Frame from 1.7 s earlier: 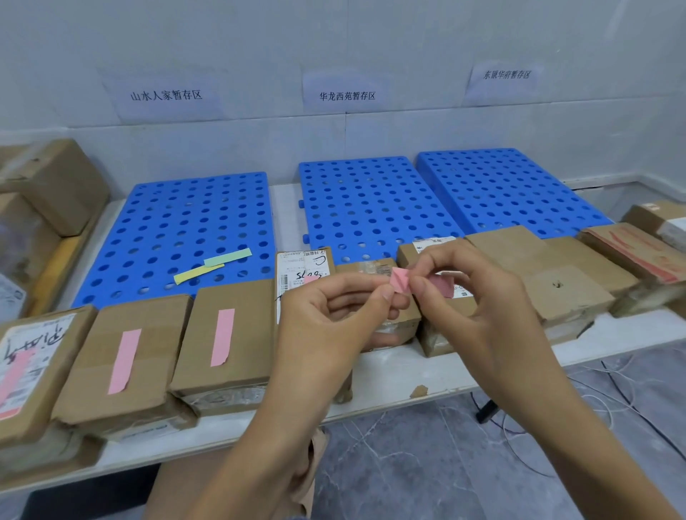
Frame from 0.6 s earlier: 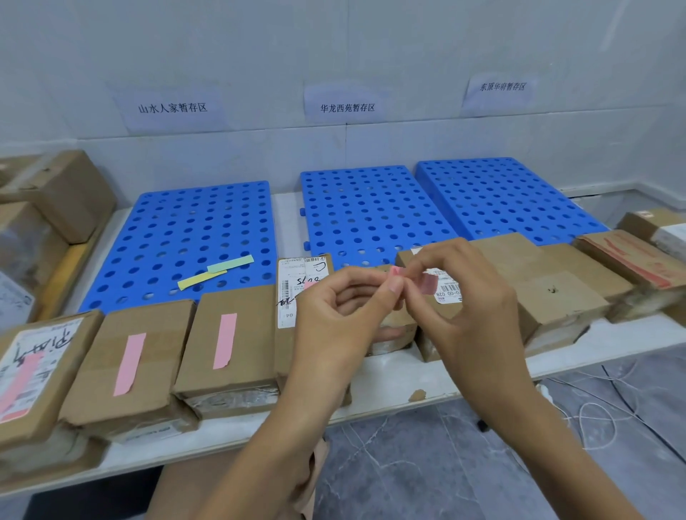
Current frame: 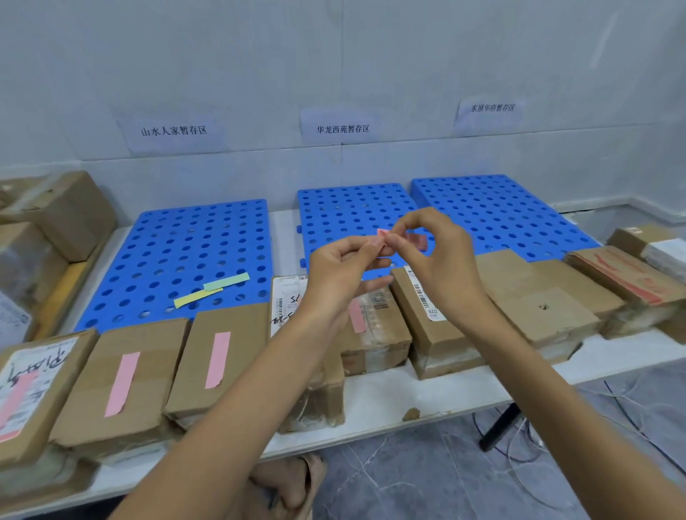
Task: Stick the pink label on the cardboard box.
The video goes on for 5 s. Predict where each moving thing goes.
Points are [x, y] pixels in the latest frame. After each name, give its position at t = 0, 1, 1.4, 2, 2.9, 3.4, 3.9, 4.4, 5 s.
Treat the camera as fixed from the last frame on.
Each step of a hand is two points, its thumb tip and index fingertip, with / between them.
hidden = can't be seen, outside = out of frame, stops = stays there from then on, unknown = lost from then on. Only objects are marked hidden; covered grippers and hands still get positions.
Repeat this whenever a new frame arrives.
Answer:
pink sticky label pad: [386, 235] [380, 254] [383, 259] [407, 277] [394, 281] [402, 278] [399, 283] [414, 283] [404, 281]
left hand: [380, 237]/[388, 243] [359, 252]/[364, 257] [360, 256]/[366, 264] [385, 275]/[390, 279] [372, 275]/[375, 279] [378, 290]/[387, 278] [383, 293]/[388, 286] [379, 287]/[394, 284] [383, 284]/[393, 279]
right hand: [384, 233]/[392, 239] [437, 289]/[436, 296] [434, 304]/[435, 285] [412, 273]/[404, 279] [391, 282]/[392, 267] [391, 280]/[395, 274] [383, 288]/[389, 282] [389, 276]/[399, 272] [392, 276]/[393, 277]

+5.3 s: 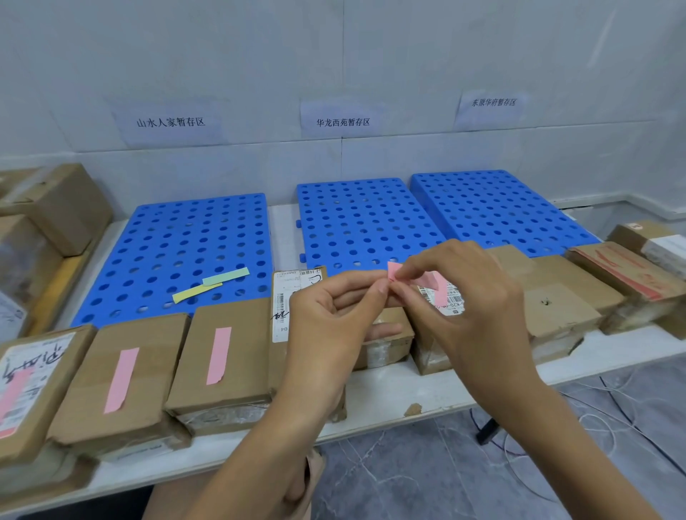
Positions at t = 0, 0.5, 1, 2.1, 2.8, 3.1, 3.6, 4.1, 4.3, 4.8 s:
pink sticky label pad: [412, 276] [395, 275] [422, 273] [482, 275] [480, 278] [504, 288] [511, 285] [492, 288] [495, 289] [520, 294]
left hand: [388, 282]/[401, 276] [395, 280]/[396, 282] [410, 268]/[411, 279] [463, 272]/[462, 275] [461, 277]/[463, 279] [478, 288]/[481, 291] [484, 287]/[501, 282] [476, 296]/[485, 290] [480, 298]/[487, 290] [483, 296]/[489, 296]
right hand: [394, 275]/[403, 277] [391, 272]/[400, 282] [410, 273]/[416, 263] [520, 278]/[518, 279] [524, 294]/[528, 289] [530, 288]/[507, 277] [501, 286]/[503, 280] [491, 286]/[491, 279] [497, 287]/[492, 282] [485, 286]/[493, 284]

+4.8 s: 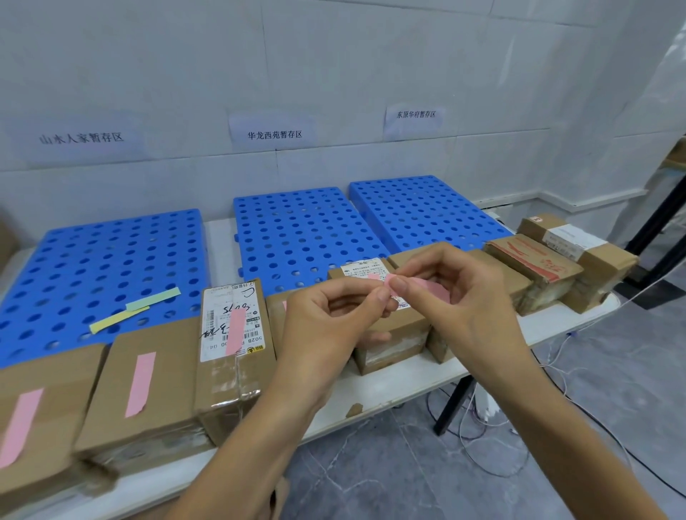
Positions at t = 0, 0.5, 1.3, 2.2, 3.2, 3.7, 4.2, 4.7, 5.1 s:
pink sticky label pad: [418, 286] [397, 279] [390, 291] [405, 290] [394, 293] [390, 281] [381, 286] [375, 287] [380, 297]
left hand: [388, 291]/[394, 291] [386, 286]/[398, 282] [387, 298]/[394, 298] [382, 295]/[393, 292] [385, 294]/[388, 296] [379, 295]/[389, 286] [381, 293]/[389, 291] [376, 299]/[383, 299] [368, 292]/[378, 298]
right hand: [387, 282]/[395, 279] [397, 273]/[396, 274] [393, 285]/[387, 286] [384, 292]/[386, 287] [383, 296]/[384, 298] [388, 287]/[388, 283] [378, 290]/[379, 298] [372, 299]/[372, 301] [372, 290]/[381, 286]

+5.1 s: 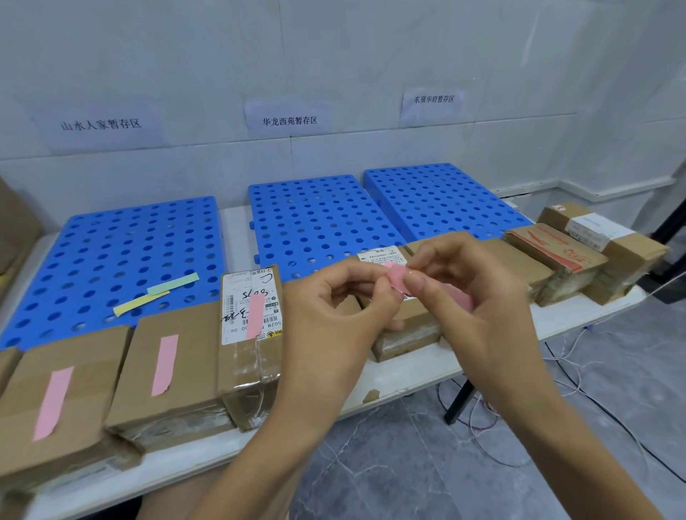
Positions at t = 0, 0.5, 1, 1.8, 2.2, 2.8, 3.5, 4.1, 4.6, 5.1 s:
pink sticky label pad: [407, 281] [420, 273] [424, 271] [437, 279] [431, 293] [486, 401] [461, 67] outside [502, 149] [495, 207]
pink label: hidden hidden hidden hidden hidden hidden hidden hidden [575, 101] [538, 224]
left hand: [395, 277]/[405, 282] [392, 281]/[406, 277] [402, 278]/[411, 275] [426, 281]/[426, 282] [432, 296]/[436, 300] [450, 384]/[465, 398] [457, 70]/[465, 76] outside [485, 163]/[504, 155] [487, 221]/[497, 218]
right hand: [400, 274]/[409, 271] [398, 274]/[400, 271] [406, 270]/[404, 273] [413, 278]/[420, 290] [429, 292]/[431, 311] [467, 379]/[466, 369] [467, 65]/[467, 65] outside [577, 100]/[581, 101] [551, 244]/[561, 251]

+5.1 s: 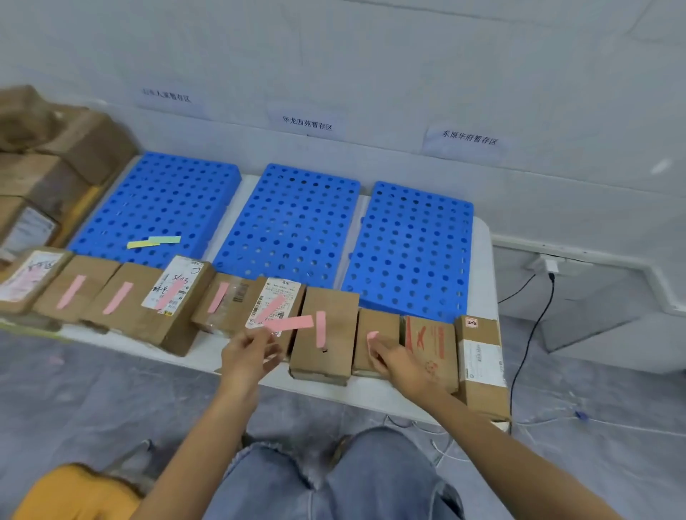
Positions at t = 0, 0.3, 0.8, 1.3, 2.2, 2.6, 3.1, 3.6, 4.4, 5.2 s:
pink sticky label pad: [289, 323] [310, 324] [346, 325] [419, 305] [433, 300] [432, 301] [426, 296] [421, 296] [431, 300] [429, 296]
left hand: [268, 331]/[273, 333] [288, 329]/[293, 332] [324, 325]/[329, 332] [384, 304]/[399, 302] [420, 306]/[430, 299] [426, 311]/[430, 301] [424, 304]/[430, 298] [425, 296]/[422, 300] [424, 305]/[429, 304] [414, 296]/[416, 303]
right hand: [361, 361]/[361, 370] [379, 346]/[368, 344] [368, 362]/[374, 322] [399, 307]/[401, 298] [431, 302]/[435, 302] [425, 304]/[438, 304] [426, 302]/[425, 303] [423, 295]/[430, 301] [425, 302]/[430, 305] [446, 296]/[446, 300]

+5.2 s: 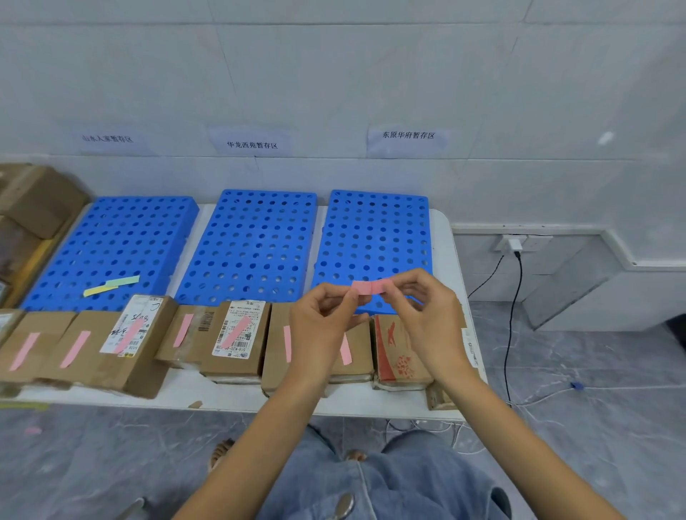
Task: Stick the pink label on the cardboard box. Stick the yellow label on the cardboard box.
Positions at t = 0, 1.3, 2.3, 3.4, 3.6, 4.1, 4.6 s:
pink sticky label pad: [369, 287] [312, 313] [180, 263] [142, 259] stops
yellow sticky label pad: [100, 289] [100, 289] [100, 289] [88, 285] [68, 281] [50, 210] [249, 195]
left hand: [355, 290]/[359, 296] [302, 318]/[309, 316] [151, 271]/[155, 272] [89, 289]/[85, 283] [67, 285]/[61, 281] [61, 221]/[49, 204] [230, 217]/[233, 212]
right hand: [386, 285]/[386, 289] [397, 357]/[390, 322] [196, 263]/[195, 265] [160, 253]/[152, 261] [150, 250]/[160, 246] [70, 209]/[75, 208] [259, 206]/[258, 194]

